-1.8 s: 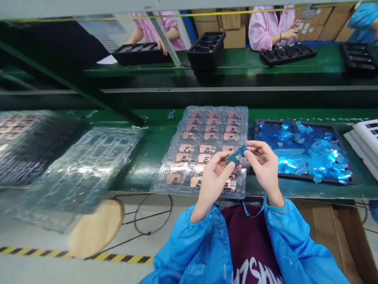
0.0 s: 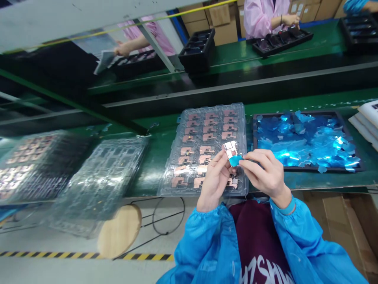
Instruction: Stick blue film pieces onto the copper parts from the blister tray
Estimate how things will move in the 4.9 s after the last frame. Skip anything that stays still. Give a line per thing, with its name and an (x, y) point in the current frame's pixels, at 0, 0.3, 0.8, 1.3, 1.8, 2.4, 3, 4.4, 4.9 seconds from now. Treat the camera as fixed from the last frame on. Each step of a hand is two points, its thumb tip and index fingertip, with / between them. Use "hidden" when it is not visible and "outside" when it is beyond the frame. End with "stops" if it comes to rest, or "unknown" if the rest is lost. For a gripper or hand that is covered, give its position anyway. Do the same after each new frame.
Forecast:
copper plate part: (232, 153) (223, 146) (232, 149) (228, 147) hidden hidden hidden hidden hidden
blue film piece: (235, 161) (247, 160) hidden hidden hidden hidden hidden hidden hidden
left hand: (231, 152)/(232, 152) (220, 144)/(221, 144) (233, 146)/(229, 149) (227, 143)/(228, 142) (207, 139)/(210, 136) unknown
right hand: (244, 165)/(235, 166) (257, 160)/(252, 159) (244, 149)/(246, 138) (258, 143)/(252, 140) (260, 144)/(255, 143) (254, 140)/(253, 139) (258, 144)/(255, 143) (241, 153)/(236, 152) (243, 157)/(235, 157)

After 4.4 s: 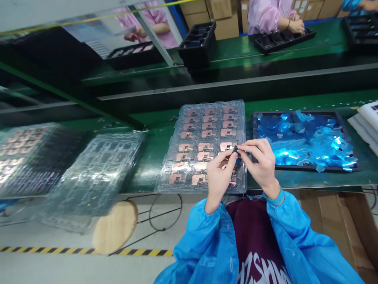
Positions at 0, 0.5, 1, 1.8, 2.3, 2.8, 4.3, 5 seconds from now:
copper plate part: (236, 151) (234, 150) (219, 145) (240, 152) (238, 157) (209, 139) hidden hidden
blue film piece: (236, 151) (236, 155) (274, 140) hidden hidden hidden hidden hidden
left hand: (236, 154)/(237, 151) (234, 151)/(234, 146) (219, 145)/(215, 144) (240, 152)/(230, 151) (238, 150)/(233, 151) (216, 130)/(216, 126) unknown
right hand: (241, 150)/(236, 150) (243, 155)/(235, 155) (270, 138)/(269, 136) (249, 152)/(245, 152) (247, 156)/(244, 159) (254, 153)/(247, 154) (287, 141)/(280, 140) (268, 151)/(265, 155)

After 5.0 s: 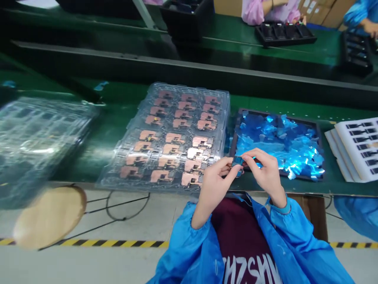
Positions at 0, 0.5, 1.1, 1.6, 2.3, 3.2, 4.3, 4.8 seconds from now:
copper plate part: (238, 164) (246, 173) (239, 171) (224, 159) (223, 164) (169, 177) hidden hidden
blue film piece: (238, 164) (245, 176) (239, 175) (244, 166) hidden hidden hidden hidden
left hand: (241, 166)/(241, 165) (247, 165)/(249, 167) (238, 168)/(242, 160) (219, 156)/(224, 153) (223, 161)/(223, 165) (170, 175)/(174, 172) unknown
right hand: (243, 158)/(240, 162) (252, 158)/(247, 164) (244, 164)/(238, 163) (251, 177)/(248, 177) (229, 171)/(226, 167) (237, 182)/(232, 183) (252, 173)/(240, 179) (236, 168)/(230, 177)

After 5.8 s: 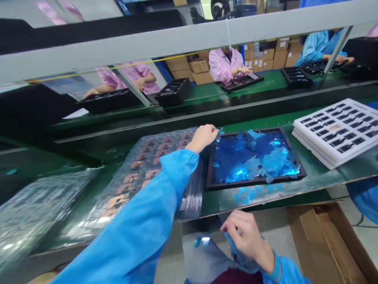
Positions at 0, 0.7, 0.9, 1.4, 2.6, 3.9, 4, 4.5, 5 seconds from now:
copper plate part: (220, 133) (226, 121) (234, 123) (218, 208) (211, 199) (153, 184) hidden hidden hidden
blue film piece: (220, 133) (226, 121) (232, 125) (218, 207) (245, 176) hidden hidden hidden hidden
copper plate part: hidden hidden hidden hidden hidden hidden hidden (131, 143) (118, 152)
blue film piece: hidden hidden hidden hidden hidden hidden hidden (131, 143) (118, 154)
left hand: (217, 133)/(217, 135) (230, 124)/(228, 123) (234, 133)/(232, 131) (212, 215)/(214, 215) (203, 199)/(205, 191) (144, 185)/(148, 184) (143, 192)/(148, 192) unknown
right hand: (228, 222)/(223, 233) (240, 203)/(232, 216) (240, 195)/(233, 190) (214, 205)/(216, 204) (243, 174)/(244, 174) (186, 211)/(185, 209) (185, 208)/(187, 206) unknown

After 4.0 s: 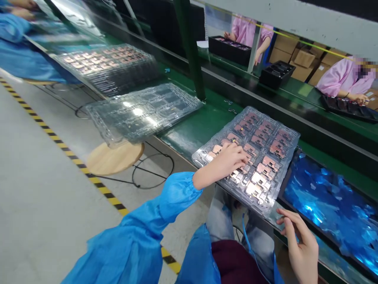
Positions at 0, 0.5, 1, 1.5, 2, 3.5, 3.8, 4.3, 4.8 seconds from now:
copper plate part: hidden (231, 104) (230, 110) (260, 191) (266, 192) (246, 146) (241, 154) hidden hidden
blue film piece: hidden (231, 104) (229, 111) (260, 191) (264, 196) hidden hidden hidden hidden
copper plate part: hidden hidden hidden hidden hidden hidden hidden (325, 162) (337, 158)
blue film piece: hidden hidden hidden hidden hidden hidden hidden (325, 162) (337, 158)

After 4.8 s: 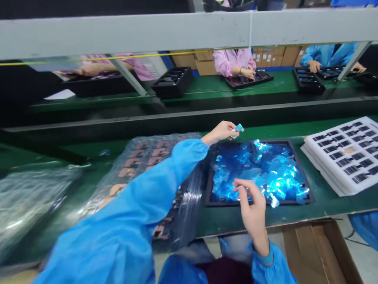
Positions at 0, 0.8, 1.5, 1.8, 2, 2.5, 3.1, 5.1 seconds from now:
copper plate part: (237, 130) (201, 214) (192, 217) (186, 206) (181, 201) (194, 199) (139, 181) hidden
blue film piece: (237, 130) (201, 214) (190, 226) (188, 219) (241, 199) hidden hidden hidden
left hand: (241, 138)/(238, 136) (198, 220)/(201, 213) (186, 221)/(191, 207) (179, 209)/(180, 201) (174, 205)/(174, 198) (189, 201)/(184, 200) (133, 184)/(140, 178) (223, 120)/(221, 122)
right hand: (241, 187)/(234, 182) (210, 208)/(202, 207) (199, 226)/(189, 228) (199, 241)/(187, 245) (235, 198)/(234, 194) (192, 208)/(201, 192) (222, 196)/(218, 187) (237, 194)/(228, 192)

